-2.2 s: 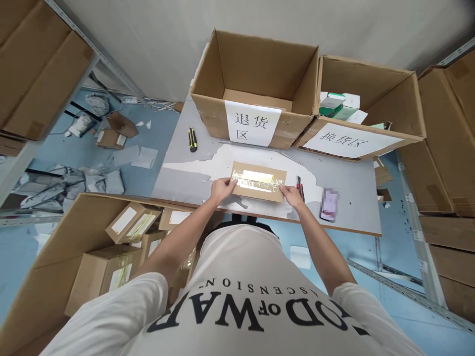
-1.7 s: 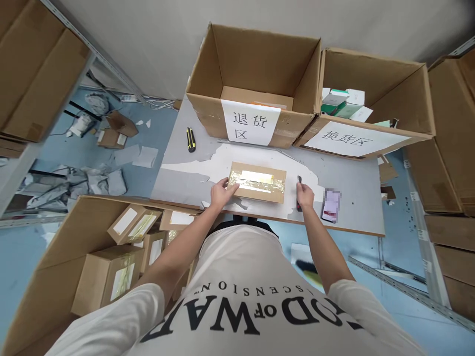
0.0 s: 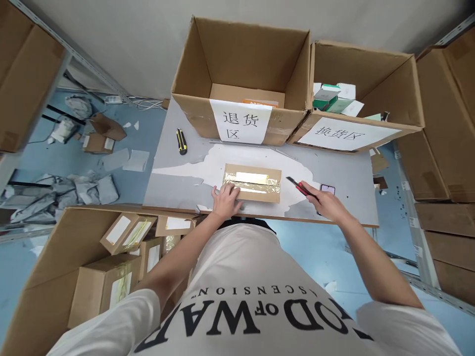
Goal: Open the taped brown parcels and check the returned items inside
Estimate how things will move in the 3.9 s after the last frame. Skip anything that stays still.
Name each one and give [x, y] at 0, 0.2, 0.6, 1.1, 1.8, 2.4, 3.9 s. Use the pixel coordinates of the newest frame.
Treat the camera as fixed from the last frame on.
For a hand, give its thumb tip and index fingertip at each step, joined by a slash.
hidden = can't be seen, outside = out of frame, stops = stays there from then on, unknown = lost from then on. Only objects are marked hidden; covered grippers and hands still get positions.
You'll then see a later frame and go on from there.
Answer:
red and black utility knife: [303, 190] [296, 195] [293, 201] [293, 202] [298, 220] [282, 204] [282, 209]
left hand: [242, 201]/[241, 188] [247, 204]/[243, 175] [249, 205]/[244, 172] [249, 203]/[244, 171] [249, 204]/[244, 171] [229, 168]/[230, 165] [246, 154]/[245, 147]
right hand: [304, 197]/[298, 184] [297, 198]/[297, 185] [290, 200]/[292, 188] [290, 204]/[291, 190] [297, 222]/[298, 208] [283, 202]/[282, 199] [284, 206]/[281, 203]

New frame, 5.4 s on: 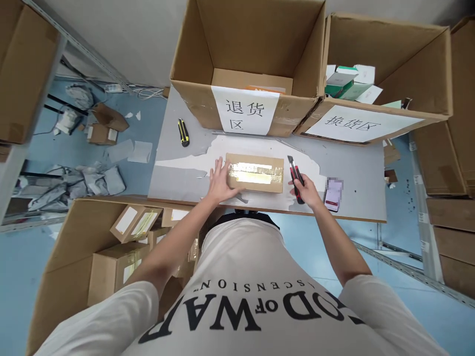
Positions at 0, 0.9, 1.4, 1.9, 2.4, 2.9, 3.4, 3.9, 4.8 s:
red and black utility knife: [296, 179] [298, 195] [299, 209] [299, 186] [294, 186] [295, 209] stops
left hand: [242, 189]/[229, 162] [249, 195]/[246, 160] [249, 195]/[246, 160] [250, 188]/[248, 167] [248, 204]/[249, 184] [248, 208]/[249, 186] [243, 205]/[246, 183] [232, 194]/[230, 158] [232, 184]/[242, 180]
right hand: [294, 177]/[294, 172] [295, 196]/[294, 182] [296, 209]/[292, 196] [296, 196]/[301, 185] [288, 184]/[297, 171] [265, 171]/[263, 163] [269, 157]/[272, 146] [260, 193]/[258, 174] [262, 184]/[258, 185]

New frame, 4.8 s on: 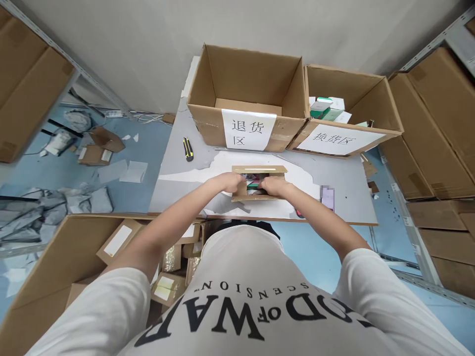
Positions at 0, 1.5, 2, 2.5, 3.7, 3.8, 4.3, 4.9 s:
small brown cardboard parcel: [258, 184] [259, 183] [260, 183] [260, 183] [259, 183] [258, 181] [252, 158] [256, 157]
crumpled white paper: hidden [243, 179] [247, 176] [202, 179] [206, 196] stops
green and white product box: [255, 184] [255, 184] [253, 180] [252, 179] [258, 177] [254, 173] [293, 156] [276, 199]
left hand: [238, 191]/[246, 188] [240, 202]/[238, 167] [244, 184]/[246, 170] [199, 182]/[200, 178] [247, 200]/[247, 197] [247, 197]/[246, 195] [246, 174]/[245, 172] [274, 214]/[265, 188]
right hand: [266, 190]/[261, 192] [252, 187]/[244, 176] [249, 180]/[241, 173] [272, 180]/[269, 178] [245, 185]/[240, 180] [248, 183]/[243, 175] [291, 172]/[296, 157] [271, 208]/[274, 200]

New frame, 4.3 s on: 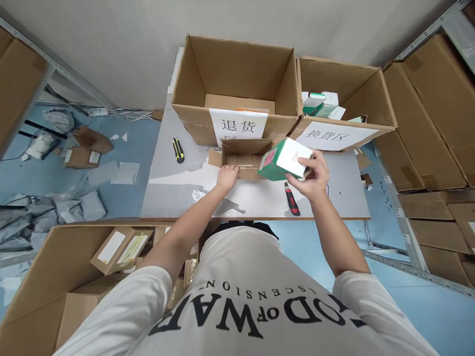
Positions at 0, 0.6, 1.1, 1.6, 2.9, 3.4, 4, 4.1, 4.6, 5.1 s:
green and white product box: [284, 161] [267, 202] [270, 198] [267, 197] [267, 198] [266, 197] [266, 198] [266, 198] [266, 189] [264, 191]
pale blue thermos bottle: hidden hidden hidden hidden [267, 199] [268, 199] [266, 199] [267, 198] [277, 187] [291, 176]
left hand: [239, 176]/[238, 173] [268, 217]/[258, 190] [277, 212]/[264, 184] [272, 211]/[256, 181] [260, 210]/[253, 205] [268, 209]/[260, 194] [267, 210]/[263, 191] [268, 208]/[263, 191] [269, 200]/[264, 179] [272, 209]/[254, 177]
right hand: [284, 175]/[288, 159] [265, 210]/[268, 201] [274, 205]/[270, 198] [271, 184]/[267, 178] [278, 203]/[275, 205] [266, 202]/[272, 200] [267, 204]/[270, 195] [268, 203]/[270, 193] [281, 191]/[282, 180] [306, 162]/[307, 152]

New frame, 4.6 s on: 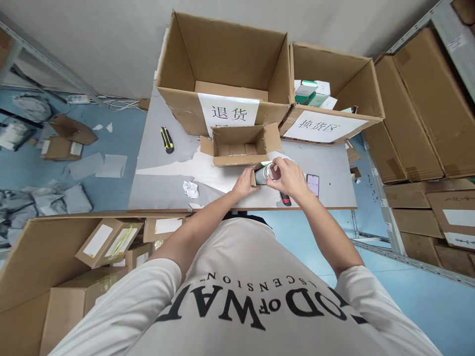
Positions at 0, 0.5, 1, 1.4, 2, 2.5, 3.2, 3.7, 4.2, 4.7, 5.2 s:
green and white product box: [258, 178] [255, 180] [267, 181] [267, 181] [267, 181] [267, 181] [267, 181] [267, 181] [267, 181] [261, 179] [256, 178]
pale blue thermos bottle: [267, 174] [279, 159] [267, 157] [266, 165] [263, 162] [269, 167] [270, 163] [266, 160] [264, 160] [265, 157] [268, 156]
left hand: [260, 189]/[255, 169] [263, 198]/[245, 165] [256, 194]/[242, 172] [245, 187]/[262, 188] [254, 195]/[243, 182] [245, 192]/[257, 190] [235, 184]/[251, 184] [250, 190]/[246, 179] [238, 182]/[257, 186] [244, 181]/[256, 181] [242, 180]/[254, 180]
right hand: [271, 178]/[273, 167] [295, 145]/[296, 135] [306, 119]/[288, 123] [293, 136]/[288, 132] [289, 136]/[285, 131] [297, 141]/[289, 132] [305, 141]/[288, 127] [291, 132]/[282, 126] [295, 132]/[283, 128] [285, 130]/[284, 127] [291, 134]/[291, 127]

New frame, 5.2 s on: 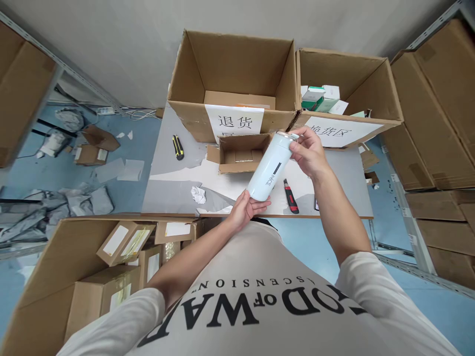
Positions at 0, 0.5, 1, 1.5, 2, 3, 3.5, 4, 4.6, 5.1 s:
green and white product box: [261, 186] [258, 184] [258, 189] [258, 189] [259, 188] [263, 183] [260, 185] [259, 187] [281, 182] [436, 55]
pale blue thermos bottle: [271, 166] [286, 182] [270, 184] [263, 187] hidden hidden hidden hidden hidden hidden
left hand: [245, 189]/[258, 188] [263, 198]/[252, 177] [263, 199]/[256, 182] [261, 199]/[254, 182] [260, 197]/[255, 182] [261, 196]/[260, 179] [260, 196]/[256, 180] [260, 198]/[255, 181] [257, 199]/[252, 180] [252, 200]/[248, 187]
right hand: [294, 145]/[295, 137] [307, 178]/[316, 168] [276, 193]/[280, 181] [264, 194]/[265, 187] [264, 193]/[265, 190] [270, 189]/[266, 177] [265, 189]/[262, 183] [260, 201]/[260, 189] [281, 191]/[280, 180] [447, 59]/outside

